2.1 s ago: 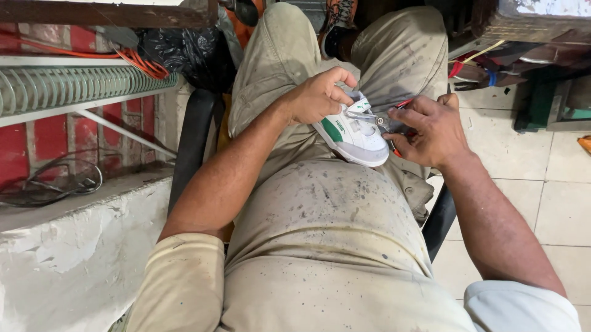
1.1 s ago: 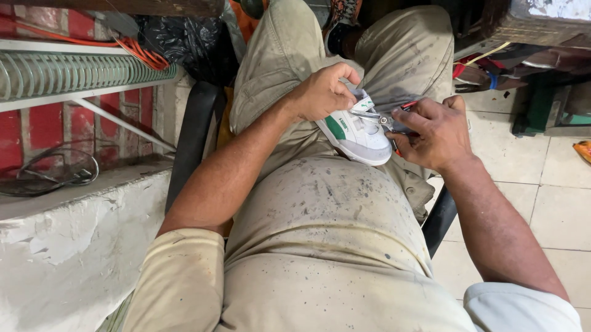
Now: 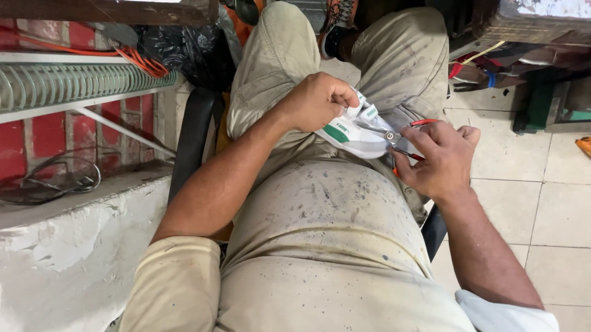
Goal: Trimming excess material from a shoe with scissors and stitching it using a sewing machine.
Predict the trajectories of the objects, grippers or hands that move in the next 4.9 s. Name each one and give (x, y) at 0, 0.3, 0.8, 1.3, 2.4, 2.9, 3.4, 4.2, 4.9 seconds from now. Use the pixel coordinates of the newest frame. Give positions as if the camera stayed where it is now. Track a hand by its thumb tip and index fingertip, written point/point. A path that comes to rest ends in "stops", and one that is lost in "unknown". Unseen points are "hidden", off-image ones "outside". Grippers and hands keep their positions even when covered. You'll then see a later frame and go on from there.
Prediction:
small white and green sneaker: (356, 129) (353, 125) (349, 123) (348, 123) (352, 125) (356, 128) (359, 125) (345, 127) (342, 131)
red-handled scissors: (398, 139) (390, 132) (386, 128) (384, 128) (460, 130) (499, 122) (526, 93) outside outside
left hand: (338, 112)/(354, 106) (340, 112)/(352, 103) (338, 110)/(352, 102) (339, 109)/(352, 100) (344, 101)/(353, 97) (338, 110)/(340, 99) (341, 121)/(343, 94) (338, 121)/(343, 89) (338, 126)/(345, 90)
right hand: (395, 149)/(402, 130) (392, 137)/(391, 128) (392, 129)/(389, 126) (389, 130)/(388, 125) (447, 130)/(461, 119) (497, 122)/(513, 110) (497, 60)/(518, 29) (352, 118)/(363, 108) (348, 122)/(359, 129)

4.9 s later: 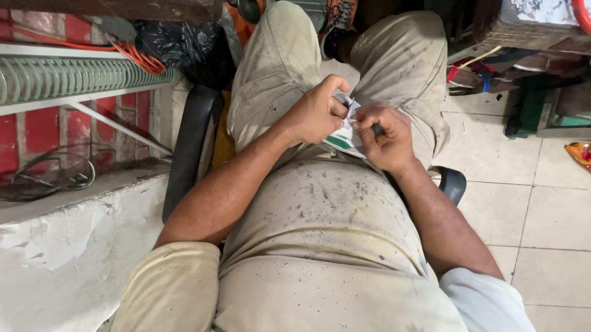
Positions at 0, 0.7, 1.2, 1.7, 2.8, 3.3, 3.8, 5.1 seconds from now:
small white and green sneaker: (344, 132) (352, 133) (354, 132) (359, 128) (353, 129) (356, 126) (360, 131) (354, 132)
left hand: (340, 126)/(347, 91) (341, 122)/(340, 104) (348, 127)/(339, 103) (351, 120)/(357, 92) (357, 123)/(352, 95) (361, 137)/(355, 96) (363, 127)/(359, 98) (371, 92)/(355, 87)
right hand: (350, 122)/(362, 130) (361, 143)/(380, 117) (356, 150)/(376, 121) (398, 101)/(396, 103) (362, 137)/(359, 138) (363, 151)/(369, 132) (362, 151)/(389, 128) (377, 118)/(398, 111)

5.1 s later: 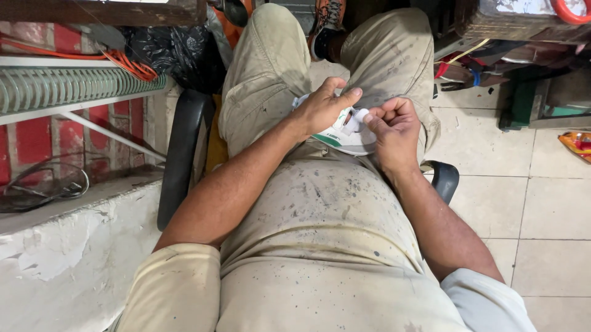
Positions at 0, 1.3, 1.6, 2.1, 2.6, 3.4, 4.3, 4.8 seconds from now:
small white and green sneaker: (344, 129) (347, 127) (346, 130) (347, 126) (374, 100) (350, 81) (341, 105) (345, 109)
left hand: (358, 88)/(343, 84) (347, 129)/(352, 92) (351, 132)/(349, 106) (348, 124)/(339, 105) (340, 147)/(327, 54) (335, 123)/(319, 60) (336, 88)/(323, 75) (336, 83)/(325, 82)
right hand: (366, 114)/(385, 107) (357, 137)/(375, 111) (356, 145)/(377, 119) (352, 144)/(389, 110) (394, 89)/(409, 38) (375, 106)/(392, 82) (358, 122)/(372, 101) (380, 131)/(363, 85)

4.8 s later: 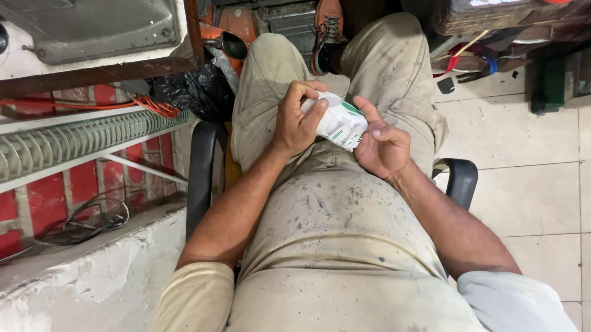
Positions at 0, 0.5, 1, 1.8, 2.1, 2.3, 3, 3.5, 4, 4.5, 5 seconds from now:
left hand: (324, 98)/(315, 97) (335, 99)/(325, 97) (341, 112)/(332, 109) (334, 111)/(323, 107) (317, 110)/(308, 107) (321, 115)/(310, 112) (323, 118)/(312, 114) (334, 125)/(323, 119) (338, 128)/(327, 121) (342, 127)/(331, 120) (333, 115)/(322, 111)
right hand: (375, 136)/(353, 94) (370, 142)/(355, 104) (355, 133)/(359, 115) (350, 138)/(359, 111) (347, 153)/(357, 114) (346, 147)/(357, 122) (353, 128)/(359, 115) (355, 128)/(367, 118) (349, 134)/(359, 124) (346, 141)/(361, 123) (345, 137)/(350, 131)

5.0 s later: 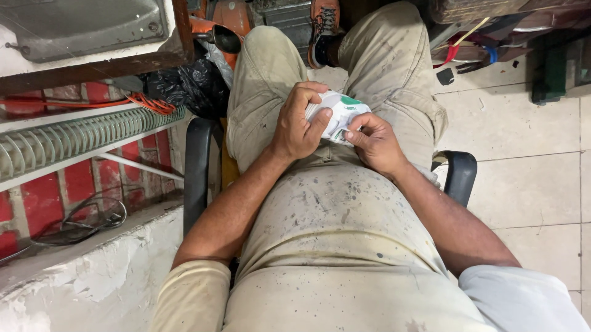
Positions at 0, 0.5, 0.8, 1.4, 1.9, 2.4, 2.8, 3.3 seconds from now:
left hand: (328, 109)/(317, 105) (331, 111)/(319, 106) (336, 116)/(324, 111) (339, 119)/(329, 114) (314, 104)/(304, 101) (307, 100)/(298, 98) (315, 104)/(304, 100) (312, 100)/(304, 98)

